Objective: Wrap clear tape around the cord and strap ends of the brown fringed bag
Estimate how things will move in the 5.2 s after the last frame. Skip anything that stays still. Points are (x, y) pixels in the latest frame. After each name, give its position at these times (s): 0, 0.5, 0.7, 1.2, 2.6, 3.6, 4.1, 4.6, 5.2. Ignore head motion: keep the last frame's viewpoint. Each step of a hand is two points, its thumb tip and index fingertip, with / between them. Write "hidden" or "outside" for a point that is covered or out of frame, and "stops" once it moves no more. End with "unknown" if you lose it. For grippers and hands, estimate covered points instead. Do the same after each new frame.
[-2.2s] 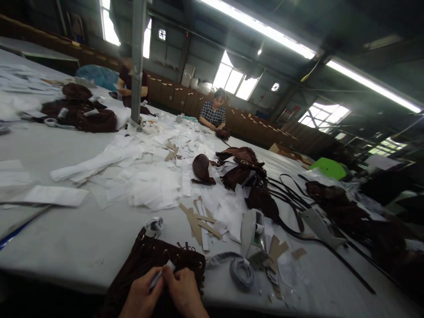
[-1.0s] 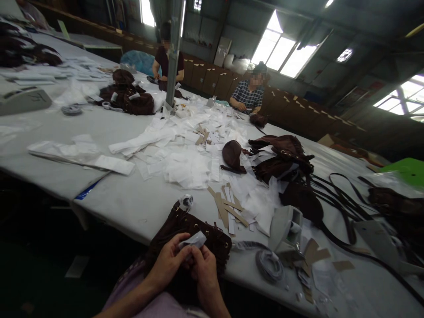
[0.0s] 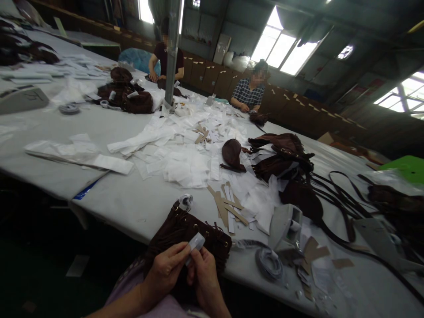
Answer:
piece of clear tape: hidden hidden hidden hidden (300, 258) (189, 251) (188, 249) hidden hidden
left hand: (182, 258)/(192, 248) (187, 248)/(190, 243) (192, 247)/(188, 256) (189, 251)/(184, 263) (189, 250)/(186, 254) (193, 252)/(190, 253) (188, 254)/(188, 256) (194, 250)/(192, 253) (192, 243)/(190, 256)
right hand: (192, 245)/(190, 251) (192, 242)/(188, 247) (191, 243)/(187, 249) (191, 247)/(185, 252) (302, 257)/(297, 260) (192, 252)/(190, 262) (190, 246)/(195, 266) (193, 244)/(195, 261) (193, 255)/(193, 255)

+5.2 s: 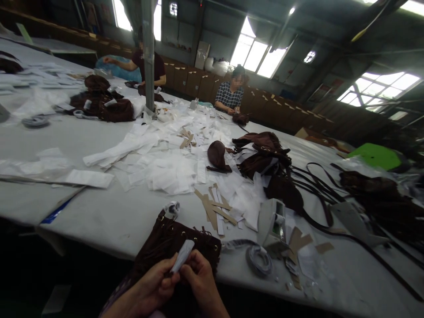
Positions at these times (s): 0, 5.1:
brown fringed bag: (176, 256) (78, 118)
brown fringed bag: (261, 146) (168, 242)
left hand: (180, 251)/(179, 265) (142, 244)/(139, 233)
right hand: (180, 264)/(181, 264) (211, 251)/(205, 252)

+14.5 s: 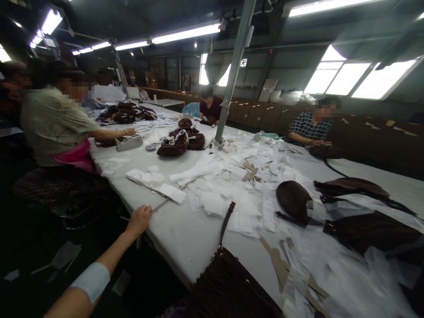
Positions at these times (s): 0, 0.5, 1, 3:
translucent white strap sleeve: hidden hidden outside (261, 267)
left hand: (150, 210)/(151, 213) (228, 278)/(229, 304) (278, 219)/(280, 217) (283, 307)/(282, 299)

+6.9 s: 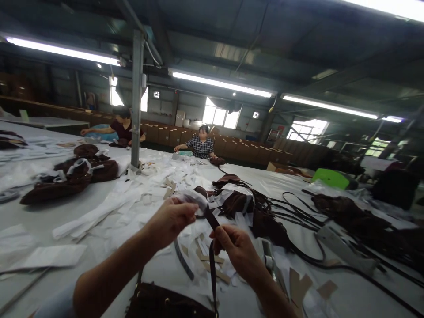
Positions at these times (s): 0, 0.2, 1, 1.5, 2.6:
brown fringed bag: (169, 303) (169, 302) (175, 308) (178, 313) outside
translucent white strap sleeve: (184, 198) (172, 175) (167, 170) (167, 241) (217, 256)
left hand: (202, 208)/(198, 209) (187, 176)/(179, 179) (186, 181)/(178, 182) (170, 224)/(174, 199) (202, 258)/(208, 254)
right hand: (217, 225)/(214, 239) (227, 219)/(225, 232) (214, 213)/(213, 229) (224, 228)/(226, 247) (232, 265)/(226, 245)

